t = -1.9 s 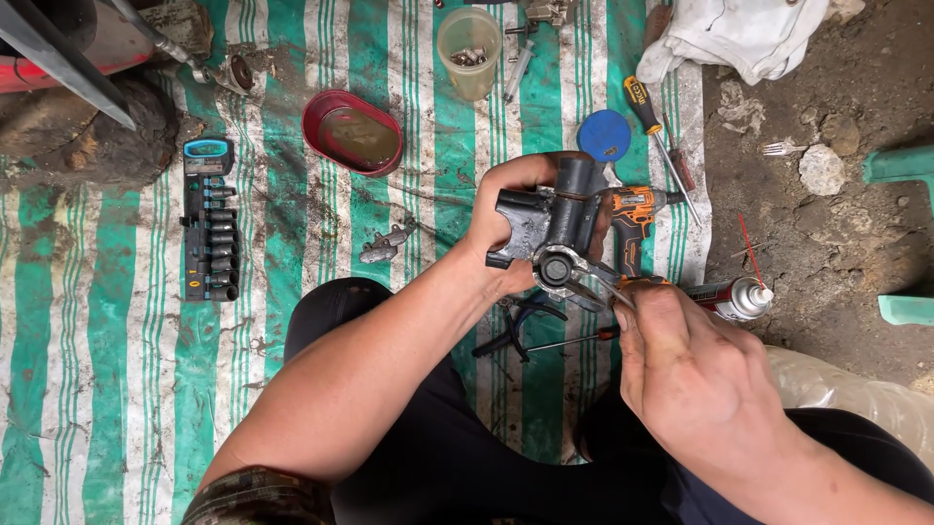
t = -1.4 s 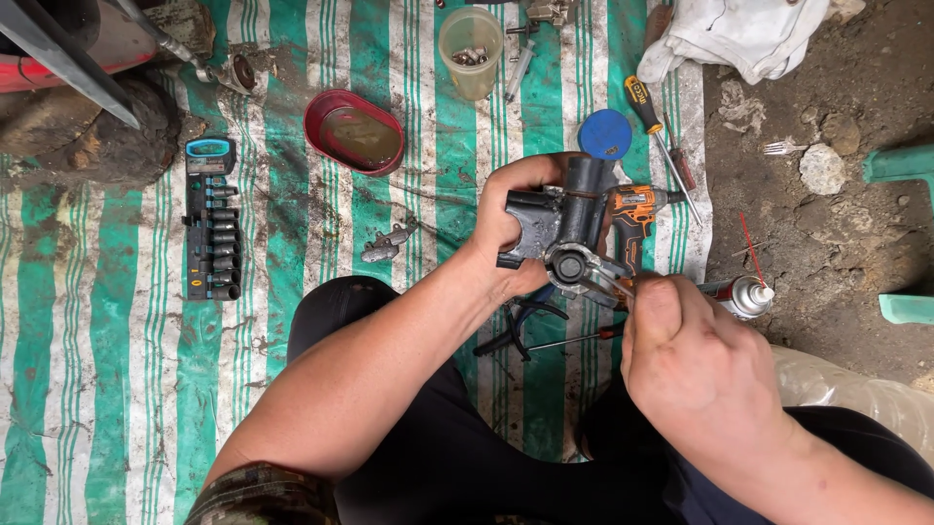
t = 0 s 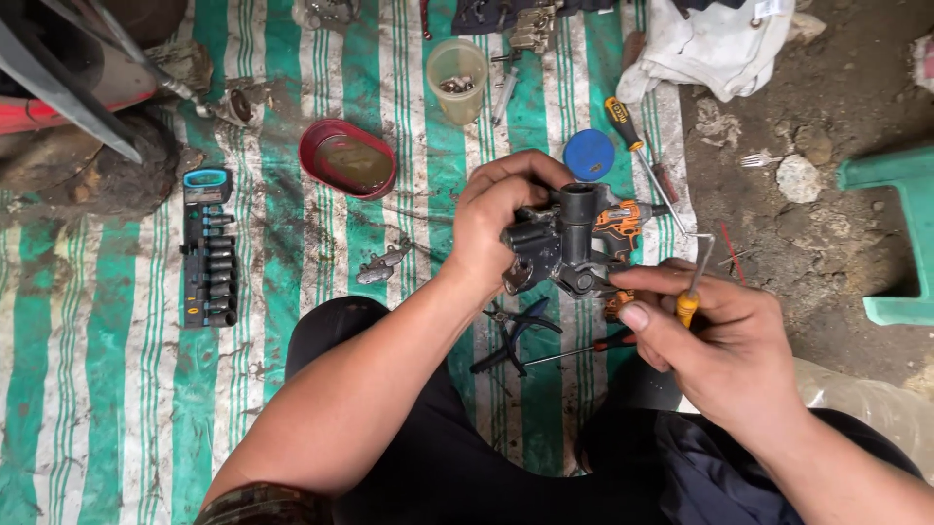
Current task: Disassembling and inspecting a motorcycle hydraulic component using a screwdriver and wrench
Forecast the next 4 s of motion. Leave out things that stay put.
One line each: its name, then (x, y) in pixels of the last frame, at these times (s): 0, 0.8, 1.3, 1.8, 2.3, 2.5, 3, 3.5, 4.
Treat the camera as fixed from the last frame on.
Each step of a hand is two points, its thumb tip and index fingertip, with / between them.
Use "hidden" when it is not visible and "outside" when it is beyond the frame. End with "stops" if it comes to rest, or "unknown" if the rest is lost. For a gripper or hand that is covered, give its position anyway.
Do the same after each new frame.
black brake master cylinder: (566, 242) (591, 251) (592, 273) (599, 268) (602, 275) (608, 283) (584, 269) (566, 258) (620, 256)
yellow-handled hook pick tool: (690, 295) (722, 264) (673, 269) (668, 262) (683, 266) (685, 266) (650, 269) (666, 289) (704, 302)
left hand: (530, 199)/(566, 192) (550, 214)/(582, 203) (552, 229)/(587, 223) (562, 222)/(596, 216) (562, 226)/(596, 220) (565, 235)/(597, 229) (558, 223)/(581, 216) (566, 203)/(614, 207) (583, 304)/(643, 193)
right hand: (634, 317)/(620, 290) (643, 298)/(677, 284) (630, 320)/(621, 280) (630, 307)/(620, 278) (644, 321)/(638, 300) (644, 337)/(642, 311) (638, 331)/(619, 289) (599, 342)/(615, 288) (653, 323)/(656, 276)

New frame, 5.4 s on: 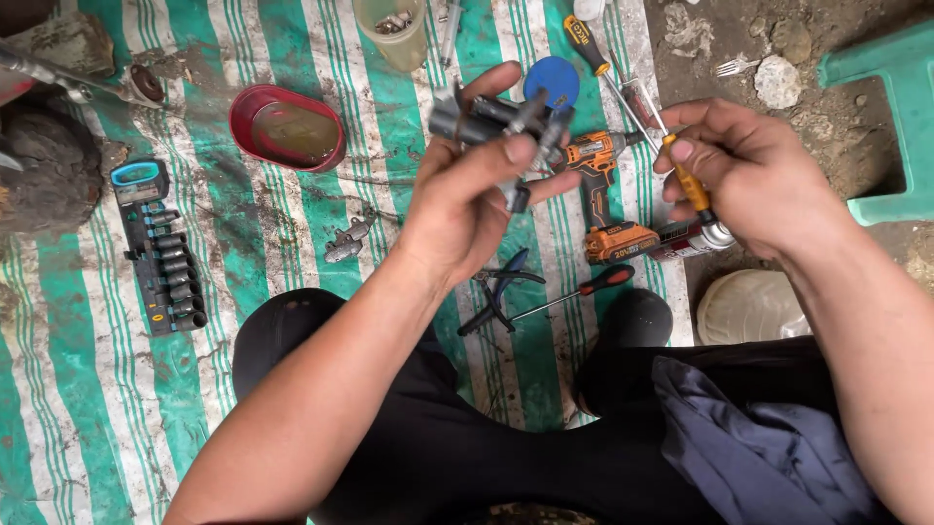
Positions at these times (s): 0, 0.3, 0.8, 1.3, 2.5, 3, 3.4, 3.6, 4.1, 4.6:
black brake master cylinder: (501, 131) (540, 175) (552, 185) (552, 194) (540, 230) (530, 231) (519, 229) (522, 224) stops
yellow-handled hook pick tool: (676, 152) (696, 233) (660, 257) (676, 254) (607, 285) (585, 281) (567, 271) stops
left hand: (527, 158)/(517, 69) (556, 228)/(538, 82) (560, 248)/(585, 108) (555, 222)/(597, 160) (559, 218)/(584, 183) (543, 216)/(569, 191) (535, 222)/(559, 184) (530, 216)/(555, 173) stops
right hand: (680, 148)/(663, 124) (713, 272)/(675, 215) (728, 286)/(677, 250) (724, 274)/(685, 241) (682, 329)/(639, 264) (645, 314)/(608, 258) (646, 332)/(597, 265) (654, 342)/(600, 258) (651, 334)/(612, 247) (653, 341)/(613, 248)

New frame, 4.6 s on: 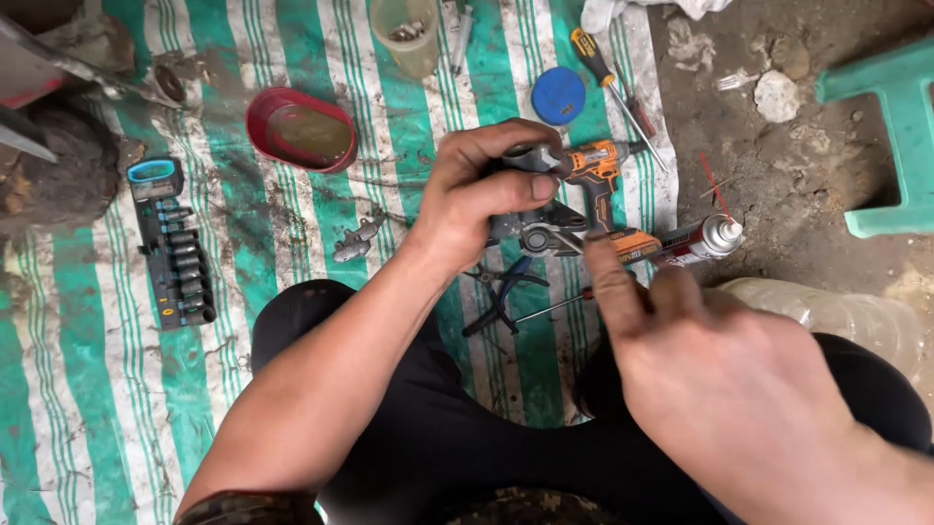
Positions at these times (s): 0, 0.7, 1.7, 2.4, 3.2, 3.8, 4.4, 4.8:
black brake master cylinder: (531, 201) (535, 203) (539, 210) (550, 217) (539, 234) (545, 242) (542, 230) (540, 218)
yellow-handled hook pick tool: (574, 248) (585, 247) (599, 261) (592, 264) (613, 295) (586, 293) (622, 320) (588, 280)
left hand: (537, 192)/(561, 157) (544, 184)/(571, 147) (543, 179)/(576, 155) (553, 194)/(581, 161) (560, 197)/(588, 208) (575, 208)/(580, 228) (558, 194)/(584, 201) (555, 182)/(584, 166)
right hand: (661, 320)/(623, 228) (672, 325)/(618, 239) (699, 340)/(634, 261) (686, 350)/(629, 264) (712, 357)/(642, 291) (691, 374)/(610, 292) (701, 375)/(653, 320) (667, 366)/(617, 289)

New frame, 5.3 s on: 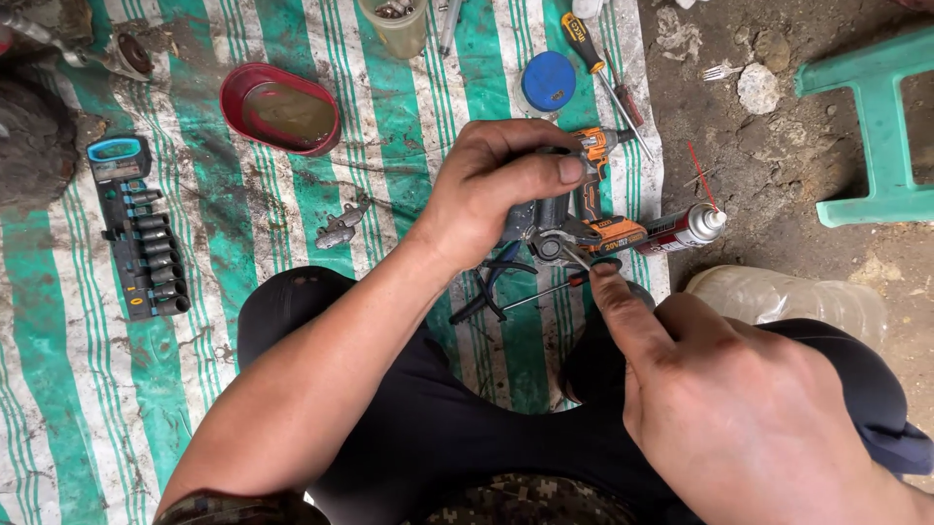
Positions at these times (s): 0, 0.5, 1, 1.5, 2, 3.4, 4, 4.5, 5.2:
black brake master cylinder: (546, 210) (549, 207) (554, 193) (552, 190) (557, 192) (589, 163) (601, 160) (641, 225) (650, 182)
yellow-handled hook pick tool: (582, 264) (646, 276) (718, 214) (669, 178) (673, 160) (708, 138) (722, 137) (768, 161) (717, 129)
left hand: (562, 171)/(585, 157) (566, 141)/(578, 166) (575, 127)/(564, 173) (577, 169)/(576, 154) (565, 152)/(582, 148) (596, 220)/(585, 106) (593, 228)/(590, 77) (602, 263)/(674, 156) (639, 240)/(643, 103)
right hand: (651, 351)/(620, 271) (715, 316)/(676, 263) (745, 252)/(720, 199) (637, 223)/(623, 209) (636, 230)/(646, 211) (631, 206)/(678, 182) (621, 227)/(684, 184) (683, 277)/(736, 209) (699, 175)/(699, 186)

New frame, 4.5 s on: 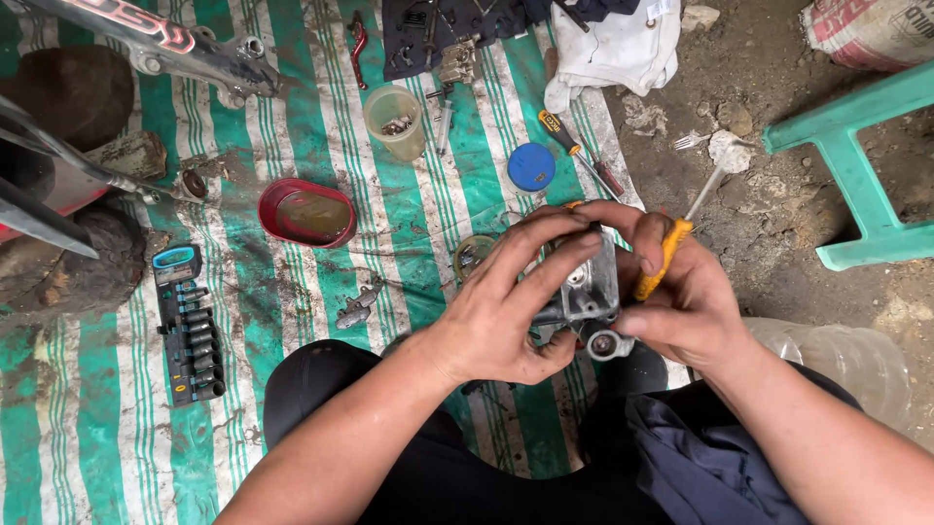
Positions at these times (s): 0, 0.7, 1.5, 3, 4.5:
black brake master cylinder: (587, 292) (594, 253) (596, 257) (597, 236) (595, 310)
yellow-handled hook pick tool: (677, 233) (643, 207) (643, 209) (665, 194) (691, 252)
left hand: (566, 325)/(597, 236) (593, 303)/(573, 194) (584, 311)/(569, 203) (594, 339)/(529, 169) (570, 335)/(586, 249)
right hand: (625, 335)/(663, 273) (636, 245)/(637, 254) (642, 250)/(625, 238) (649, 233)/(637, 213) (613, 345)/(653, 295)

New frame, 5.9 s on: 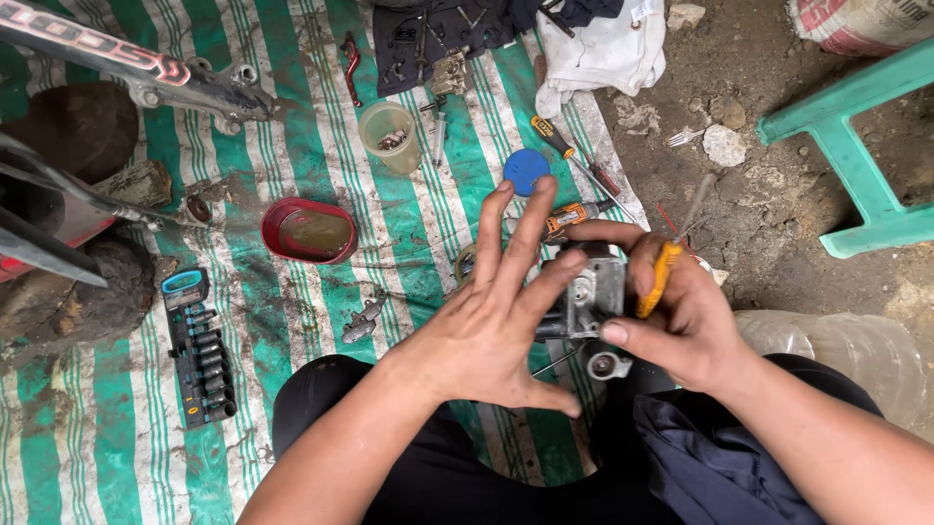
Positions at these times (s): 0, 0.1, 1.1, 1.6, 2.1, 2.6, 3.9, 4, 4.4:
black brake master cylinder: (591, 300) (586, 301) (463, 224) (441, 193) (557, 237) (548, 228) (561, 246) (548, 254) (541, 254)
yellow-handled hook pick tool: (668, 255) (661, 254) (579, 302) (519, 298) stops
left hand: (572, 404)/(587, 253) (577, 408)/(580, 247) (491, 237)/(451, 178) (457, 181)/(434, 149) (574, 302)/(570, 186) (563, 294)/(541, 168) (569, 293)/(535, 168) (579, 307)/(558, 191) (516, 221)/(523, 209)
right hand: (608, 337)/(644, 305) (604, 337)/(640, 301) (579, 324)/(595, 321) (569, 287)/(582, 286) (621, 245)/(592, 212) (590, 253)/(546, 219) (566, 265)/(577, 220) (564, 272)/(567, 224) (583, 277)/(581, 220)

